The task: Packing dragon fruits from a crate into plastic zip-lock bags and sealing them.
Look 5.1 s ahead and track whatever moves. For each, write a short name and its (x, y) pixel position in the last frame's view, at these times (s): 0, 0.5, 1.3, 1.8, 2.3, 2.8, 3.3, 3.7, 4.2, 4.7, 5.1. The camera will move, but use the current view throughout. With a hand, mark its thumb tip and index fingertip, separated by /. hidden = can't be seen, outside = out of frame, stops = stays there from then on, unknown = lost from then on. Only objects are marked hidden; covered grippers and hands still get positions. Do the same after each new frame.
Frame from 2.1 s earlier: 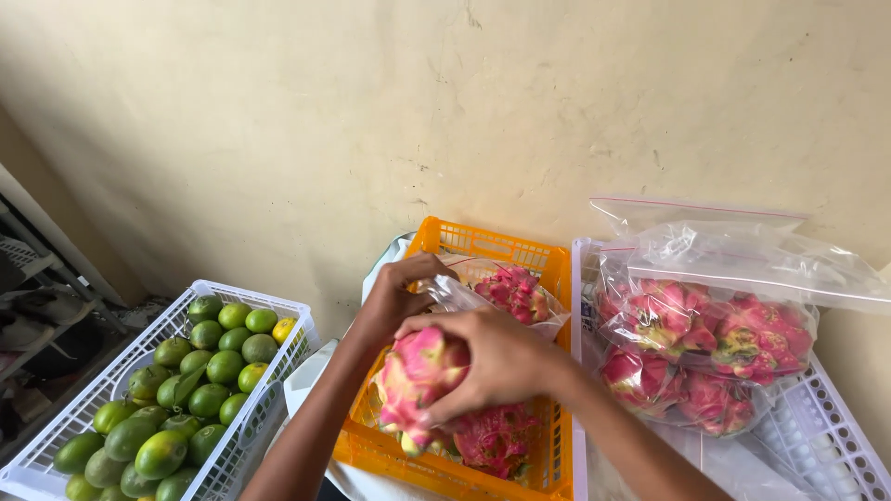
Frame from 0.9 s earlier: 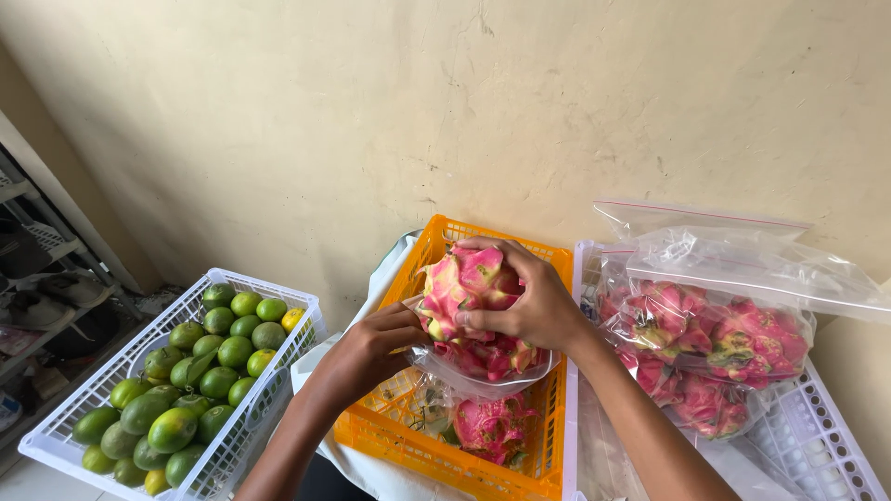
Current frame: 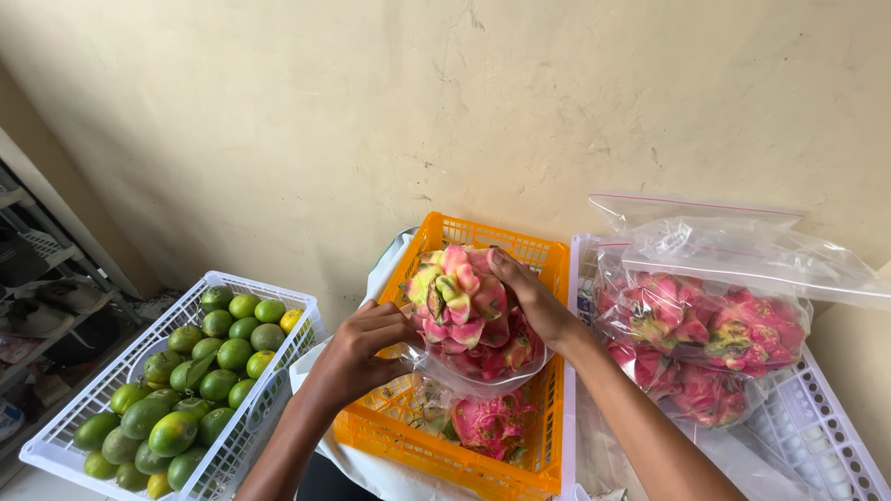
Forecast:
large pink dragon fruit with yellow-green scales: (461, 299) (464, 300) (464, 296) (465, 295) (460, 297) (470, 306) (459, 306) (454, 313) (466, 316) (478, 327) (481, 328)
clear zip-lock bag with red seal line: (476, 369) (475, 369) (496, 374) (481, 367) (481, 363) (479, 365) (475, 361) (469, 367) (484, 366) (484, 360) (487, 357)
deep pink dragon fruit: (498, 348) (501, 352) (510, 357) (503, 346) (509, 341) (514, 347) (517, 341) hidden hidden hidden hidden
left hand: (426, 359)/(421, 350) (435, 364)/(413, 350) (493, 422)/(481, 420) (432, 381)/(431, 367) (434, 367)/(416, 380) (430, 352)/(417, 342) (431, 345)/(419, 348) (428, 356)/(420, 354) (442, 370)/(423, 371) (461, 383)/(443, 377) (465, 377)/(448, 373)
right hand: (477, 251)/(443, 259) (485, 242)/(441, 269) (491, 247)/(453, 254) (496, 251)/(485, 243) (491, 254)/(476, 248) (493, 257)/(484, 280) (471, 266)/(483, 277) (440, 286)/(496, 281) (466, 291)/(495, 285) (504, 290)/(497, 292) (514, 267)/(507, 265)

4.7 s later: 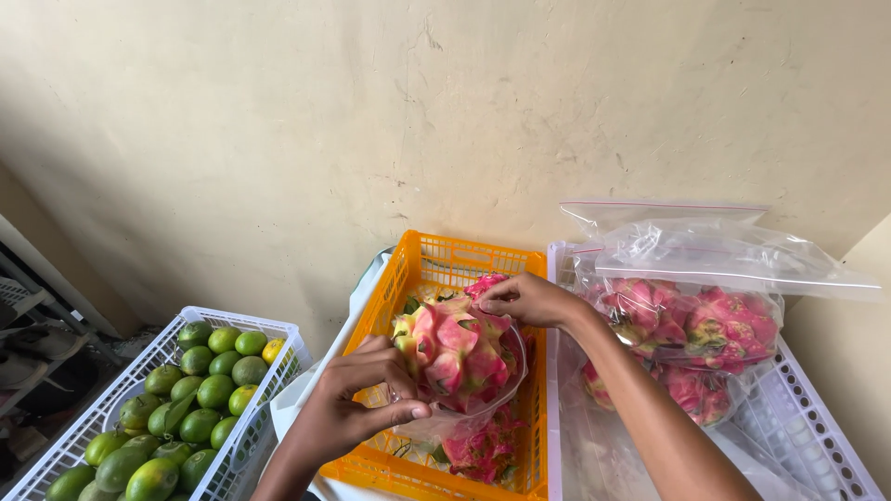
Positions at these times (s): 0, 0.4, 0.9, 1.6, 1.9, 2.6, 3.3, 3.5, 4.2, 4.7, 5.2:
large pink dragon fruit with yellow-green scales: (451, 349) (455, 350) (459, 360) (442, 384) (400, 370) (388, 328) (386, 345) (384, 347) (407, 356) (400, 361) (403, 392)
clear zip-lock bag with red seal line: (459, 383) (463, 379) (464, 344) (472, 350) (452, 319) (432, 286) (429, 303) (427, 309) (437, 305) (415, 320) (412, 337)
deep pink dragon fruit: hidden hidden hidden (482, 344) (478, 361) (470, 341) (474, 351) (475, 354) (482, 357) (466, 345) (466, 348)
left hand: (430, 413)/(412, 408) (434, 407)/(418, 404) (417, 401)/(405, 396) (412, 387)/(395, 377) (327, 281)/(335, 291) (213, 167)/(246, 173) (280, 195)/(310, 208) (264, 200)/(295, 215) (409, 336)/(406, 324) (409, 393)/(404, 337) (376, 351)/(387, 354)
right hand: (479, 307)/(473, 309) (487, 282)/(481, 281) (498, 240)/(495, 247) (521, 225)/(513, 230) (569, 202)/(559, 205) (607, 188)/(603, 186) (513, 257)/(507, 212) (541, 227)/(531, 234) (479, 318)/(527, 197) (476, 389)/(455, 294) (461, 334)/(457, 304)

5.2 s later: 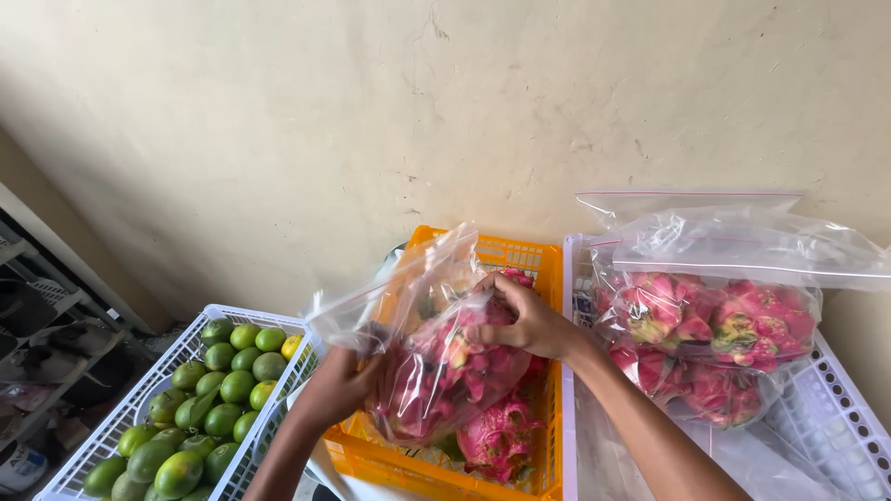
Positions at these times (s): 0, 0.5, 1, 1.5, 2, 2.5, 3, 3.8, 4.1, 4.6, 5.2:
large pink dragon fruit with yellow-green scales: (416, 392) (421, 365) (432, 359) (430, 385) (417, 393) (405, 407) (399, 434) (381, 429) (374, 428) (371, 427) (381, 429)
clear zip-lock bag with red seal line: (425, 337) (427, 295) (453, 294) (463, 310) (450, 324) (448, 342) (432, 399) (411, 325) (413, 337) (400, 342) (393, 342)
deep pink dragon fruit: (480, 348) (502, 354) (516, 363) (523, 371) (511, 374) (498, 380) (462, 423) hidden hidden hidden hidden
left hand: (389, 350)/(400, 353) (361, 281)/(388, 282) (399, 221)/(389, 213) (318, 233)/(330, 230) (275, 280)/(287, 282) (332, 317)/(329, 310) (389, 358)/(384, 358) (383, 464)/(374, 470) outside/(388, 496) (360, 491)/(358, 491) (404, 464)/(391, 492)
right hand: (474, 334)/(470, 302) (533, 235)/(534, 197) (565, 222)/(549, 190) (628, 184)/(625, 198) (609, 190)/(607, 205) (595, 202)/(608, 169) (401, 361)/(410, 351) (382, 403)/(381, 436) (398, 425)/(410, 422) outside/(379, 431) (406, 423)/(396, 468)

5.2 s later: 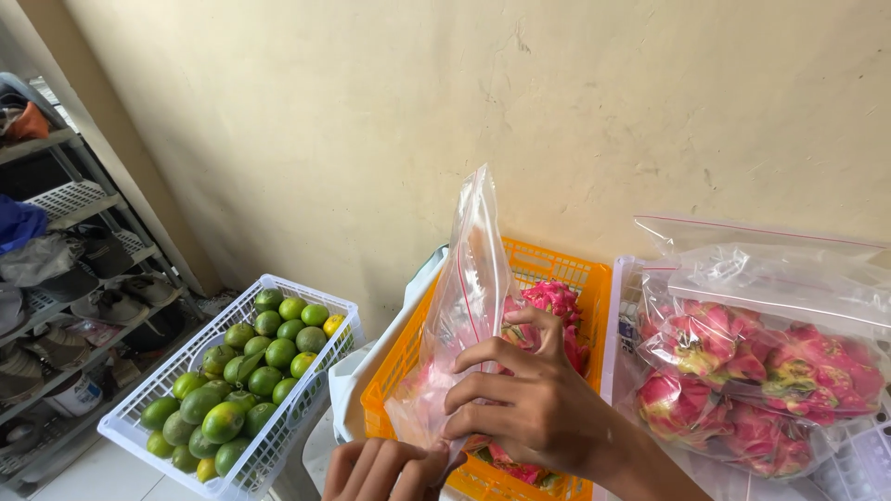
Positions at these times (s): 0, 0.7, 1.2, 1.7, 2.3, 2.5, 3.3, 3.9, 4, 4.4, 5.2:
large pink dragon fruit with yellow-green scales: (440, 397) (459, 368) (477, 359) (472, 364) (480, 370) (483, 378) (459, 385) (444, 375) stops
clear zip-lock bag with red seal line: (459, 320) (495, 318) (519, 310) (528, 320) (521, 327) (523, 324) (498, 310) (491, 309) (488, 303) (488, 301) (483, 311)
left hand: (455, 434)/(440, 457) (509, 419)/(496, 447) (497, 387)/(500, 392) (502, 424)/(495, 398) (454, 374)/(460, 374) (448, 375)/(458, 372) (429, 381)/(431, 381) (417, 392)/(419, 394) (422, 393)/(421, 401) (431, 397)/(425, 403) (427, 417)/(429, 433)
right hand: (468, 393)/(454, 432) (546, 322)/(530, 363) (548, 325)/(531, 362) (567, 326)/(556, 354) (531, 365)/(537, 361) (528, 372)/(527, 355) (473, 385)/(478, 369) (442, 395)/(454, 387) (434, 401)/(444, 394) (438, 389)/(448, 394) (454, 407)/(461, 416)

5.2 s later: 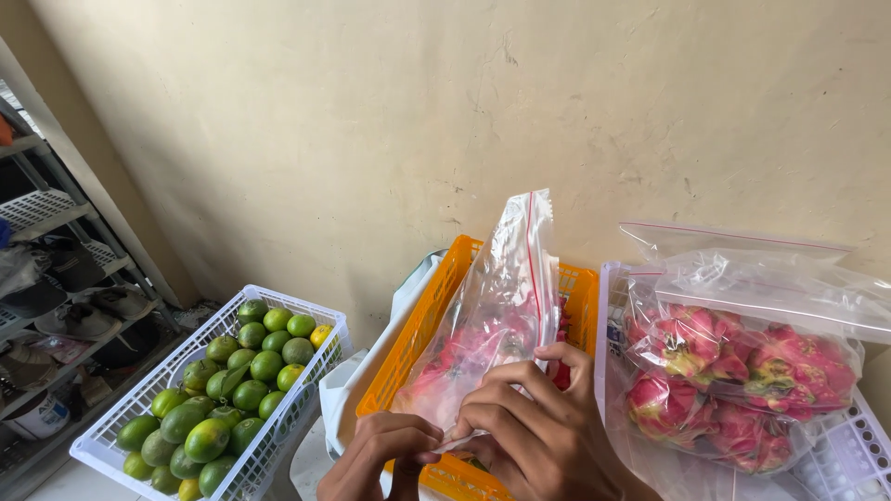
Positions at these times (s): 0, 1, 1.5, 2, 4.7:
clear zip-lock bag with red seal line: (487, 323) (484, 356) (490, 334) (489, 335) (498, 364)
left hand: (432, 431)/(435, 448) (381, 476)/(378, 473) (423, 449)/(390, 430) (441, 450)/(438, 465) (409, 477)/(409, 455)
right hand: (463, 421)/(468, 430) (510, 386)/(512, 413) (454, 414)/(459, 419) (463, 415)/(475, 419) (669, 259)/(663, 275)

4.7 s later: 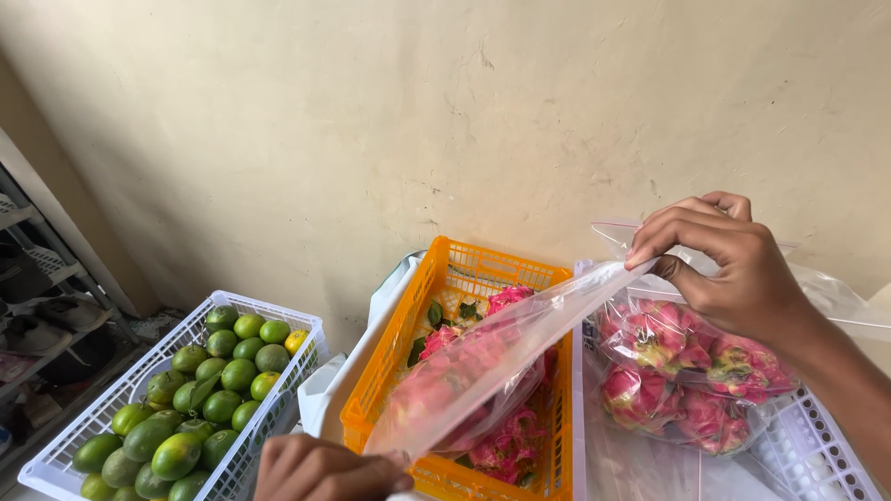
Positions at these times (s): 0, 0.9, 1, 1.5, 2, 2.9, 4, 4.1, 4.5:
large pink dragon fruit with yellow-green scales: (439, 404) (579, 411) (642, 437) (759, 465) (718, 450) (705, 474) (677, 474) (670, 467) (665, 466)
clear zip-lock bag with red seal line: (487, 365) (690, 283) (757, 305) (840, 397) (782, 387) (771, 413) (714, 406) (709, 408) (713, 438)
deep pink dragon fruit: (501, 355) (757, 449) (834, 484) outside (850, 487) outside (787, 487) (781, 480) (772, 484)
left hand: (405, 481)/(404, 459) (566, 53)/(559, 80) (644, 71)/(642, 95) (770, 246)/(763, 252) (721, 239)/(719, 264) (719, 264)/(717, 279) (811, 453)/(826, 430) (789, 443)/(828, 421) (763, 391)/(781, 399)
right hand: (643, 259)/(639, 274) outside outside outside outside outside (771, 351)/(795, 310) (771, 354)/(799, 310) (801, 353)/(807, 344)

